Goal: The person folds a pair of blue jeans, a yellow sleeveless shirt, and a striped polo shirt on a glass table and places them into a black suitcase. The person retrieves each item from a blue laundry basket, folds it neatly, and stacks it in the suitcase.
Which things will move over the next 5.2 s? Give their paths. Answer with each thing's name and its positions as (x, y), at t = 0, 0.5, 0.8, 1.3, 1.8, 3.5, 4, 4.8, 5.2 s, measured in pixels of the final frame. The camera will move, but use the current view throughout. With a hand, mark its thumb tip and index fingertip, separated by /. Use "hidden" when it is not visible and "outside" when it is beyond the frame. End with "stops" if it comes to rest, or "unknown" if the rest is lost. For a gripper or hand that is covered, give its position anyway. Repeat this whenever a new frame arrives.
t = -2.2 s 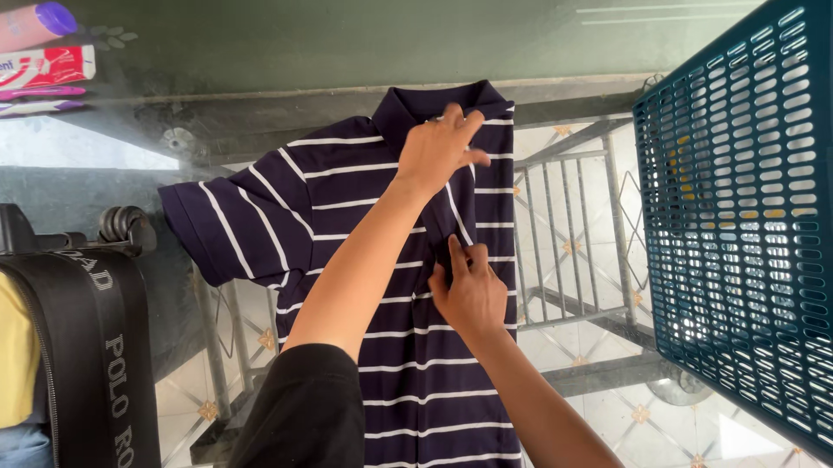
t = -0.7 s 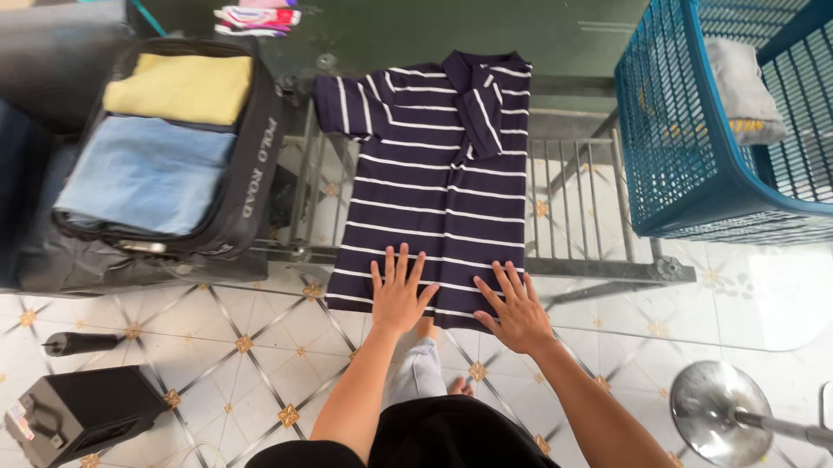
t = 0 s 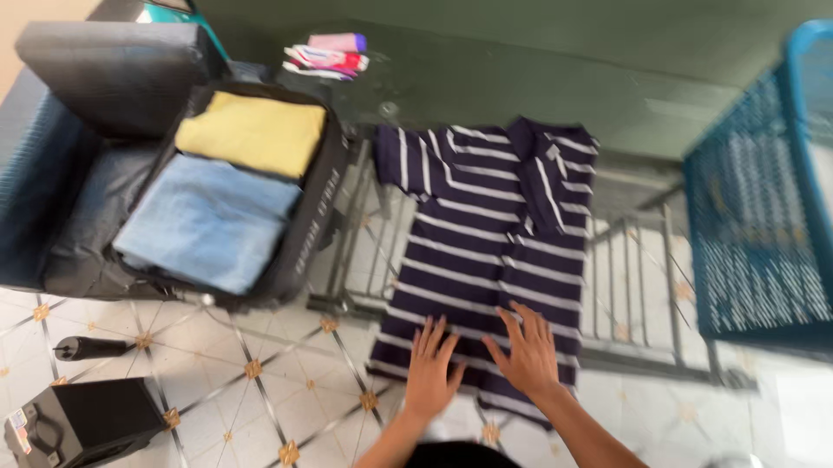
navy white-striped polo shirt: (492, 266) (522, 263) (507, 276) (535, 275) (534, 282) (521, 270) (533, 279) (541, 272) (538, 269)
left hand: (462, 361)/(451, 328) (406, 355)/(391, 353) (413, 366)/(403, 364) (494, 408)/(500, 381) (532, 433)/(536, 408) (430, 405)/(424, 390) (522, 421)/(510, 399) (473, 350)/(457, 337) (459, 348)/(446, 342)
right hand: (485, 339)/(500, 309) (398, 180)/(384, 162) (442, 141)/(434, 133) (618, 179)/(622, 169) (614, 196)/(636, 183) unknown

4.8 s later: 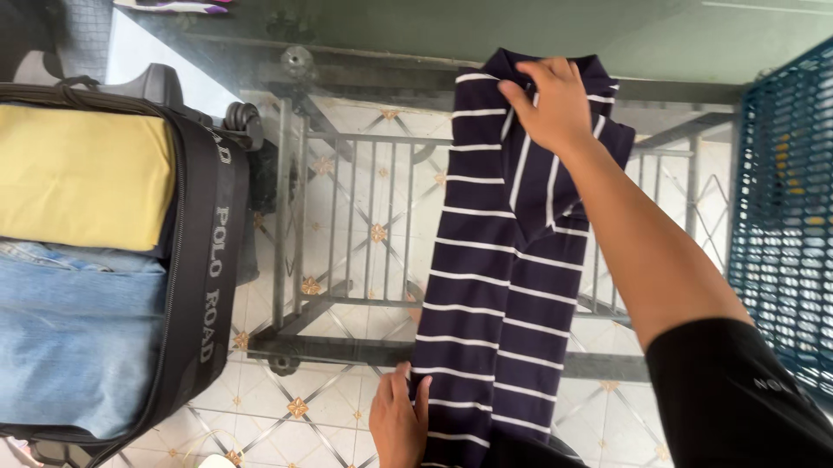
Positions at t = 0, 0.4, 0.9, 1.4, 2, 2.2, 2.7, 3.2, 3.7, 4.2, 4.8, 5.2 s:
navy white-striped polo shirt: (510, 254) (505, 243) (507, 252) (509, 249) (505, 236) (519, 192) (501, 191) (508, 213) (506, 212) (517, 209) (506, 227) (499, 267)
left hand: (427, 380)/(407, 366) (413, 372)/(398, 368) (509, 265)/(505, 230) (539, 282)/(530, 243) (484, 342)/(463, 295) (492, 301)/(474, 259) (440, 382)/(440, 365) (421, 378)/(426, 363) (451, 387)/(458, 375) (448, 363)/(426, 336) (457, 402)/(455, 374) (415, 437)/(439, 415)
right hand: (508, 93)/(523, 78) (519, 67)/(533, 54) (603, 161)/(620, 165) (519, 171)/(523, 156) (488, 134)/(498, 91) (512, 105)/(534, 66) (517, 387)/(525, 366) (536, 379)/(534, 371) (545, 371)/(546, 360) (561, 363)/(587, 349) (563, 384)/(549, 355) (561, 417)/(535, 401)

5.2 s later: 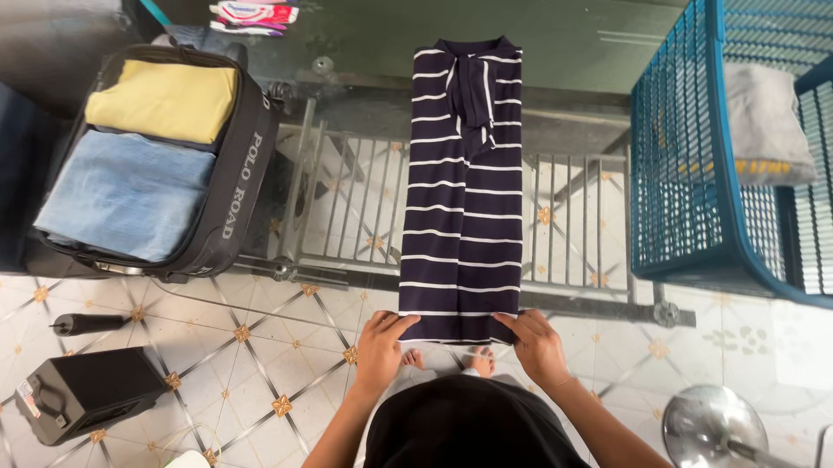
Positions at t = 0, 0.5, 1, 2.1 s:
navy white-striped polo shirt: (465, 192) (454, 203) (461, 192) (469, 174)
left hand: (394, 338)/(415, 315) (377, 350)/(399, 338) (405, 253)/(413, 244) (451, 251)/(455, 228)
right hand: (524, 335)/(500, 314) (515, 369)/(494, 342) (520, 266)/(518, 260) (458, 246)/(454, 219)

